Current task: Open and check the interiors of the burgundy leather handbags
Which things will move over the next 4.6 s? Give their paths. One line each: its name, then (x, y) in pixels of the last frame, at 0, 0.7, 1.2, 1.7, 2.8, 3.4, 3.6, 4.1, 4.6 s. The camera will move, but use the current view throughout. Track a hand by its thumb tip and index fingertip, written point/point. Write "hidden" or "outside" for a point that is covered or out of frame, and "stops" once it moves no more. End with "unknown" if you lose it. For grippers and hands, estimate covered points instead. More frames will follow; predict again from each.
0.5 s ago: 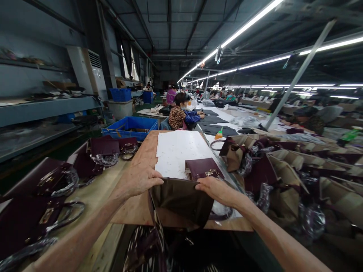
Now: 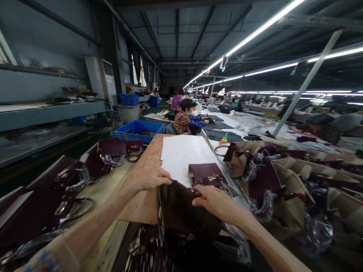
burgundy leather handbag: (186, 219) (173, 213) (178, 215) (183, 214) (176, 216) (178, 214) (178, 214) (177, 213) (170, 217)
left hand: (171, 183)/(173, 188) (164, 197)/(164, 190) (158, 186)/(160, 182) (168, 184)/(173, 179) (164, 190)/(168, 188) (165, 184)/(168, 183) (162, 180)/(164, 170) (162, 183)/(165, 183) (163, 183)/(165, 185)
right hand: (194, 198)/(195, 197) (181, 182)/(176, 173) (189, 184)/(184, 185) (199, 183)/(193, 182) (190, 180)/(188, 181) (187, 181)/(186, 181) (188, 181)/(186, 184) (189, 182)/(186, 187) (169, 183)/(172, 186)

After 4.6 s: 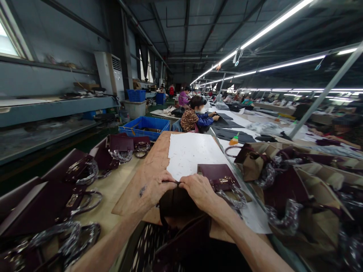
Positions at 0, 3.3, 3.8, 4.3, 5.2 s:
burgundy leather handbag: (183, 223) (132, 207) (97, 141) (99, 166) (99, 166)
burgundy leather handbag: (218, 177) (218, 177) (218, 177) (218, 177) (203, 179)
left hand: (175, 185)/(177, 187) (111, 198)/(116, 197) (76, 151)/(85, 151) (135, 203)/(134, 205) (195, 188)/(181, 169)

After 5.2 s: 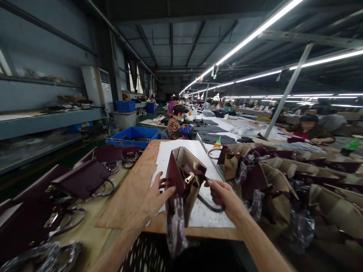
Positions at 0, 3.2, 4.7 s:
burgundy leather handbag: (185, 181) (178, 191) (178, 194)
left hand: (172, 187)/(162, 172) (174, 181)/(175, 184) (182, 187)/(191, 184)
right hand: (209, 181)/(207, 187) (193, 189)/(190, 178) (193, 188)/(191, 184)

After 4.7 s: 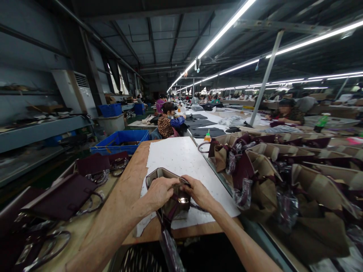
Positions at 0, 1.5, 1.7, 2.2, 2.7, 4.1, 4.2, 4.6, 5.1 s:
burgundy leather handbag: (169, 196) (173, 194) (173, 195) (175, 195) (174, 198) (177, 196) (177, 196) (178, 197) (175, 197)
left hand: (171, 191)/(181, 185) (164, 180)/(169, 167) (174, 184)/(179, 179) (178, 186)/(183, 182) (175, 191)/(185, 192) (173, 177)/(173, 174) (172, 176)/(174, 175) (172, 176)/(173, 176) (169, 176)/(169, 180)
right hand: (183, 189)/(180, 185) (188, 184)/(185, 186) (188, 184)/(185, 185) (188, 183)/(186, 184) (187, 188)/(185, 186) (196, 182)/(192, 186) (196, 182)/(192, 185) (196, 182)/(191, 182) (186, 186)/(187, 181)

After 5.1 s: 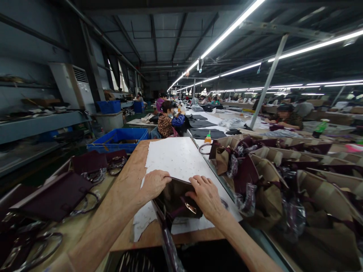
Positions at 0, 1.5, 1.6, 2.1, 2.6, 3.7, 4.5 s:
burgundy leather handbag: (177, 201) (177, 201) (177, 201) (174, 206) (186, 208) (189, 212) (191, 210)
right hand: (188, 190)/(189, 185) (195, 188)/(192, 189) (194, 188)/(192, 190) (189, 193)/(191, 194) (196, 188)/(197, 191) (187, 179)/(183, 180) (186, 177)/(185, 178)

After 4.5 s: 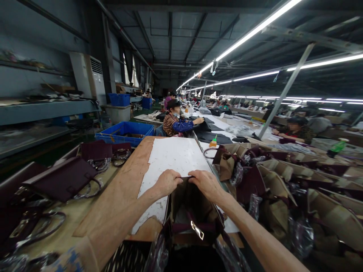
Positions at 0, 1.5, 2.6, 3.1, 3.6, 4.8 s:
left hand: (181, 181)/(179, 187) (171, 196)/(177, 189) (172, 189)/(175, 190) (171, 188)/(174, 190) unknown
right hand: (190, 179)/(188, 179) (202, 183)/(202, 185) (200, 188)/(200, 192) (199, 188)/(200, 193) (196, 186)/(195, 188) (194, 185)/(195, 192)

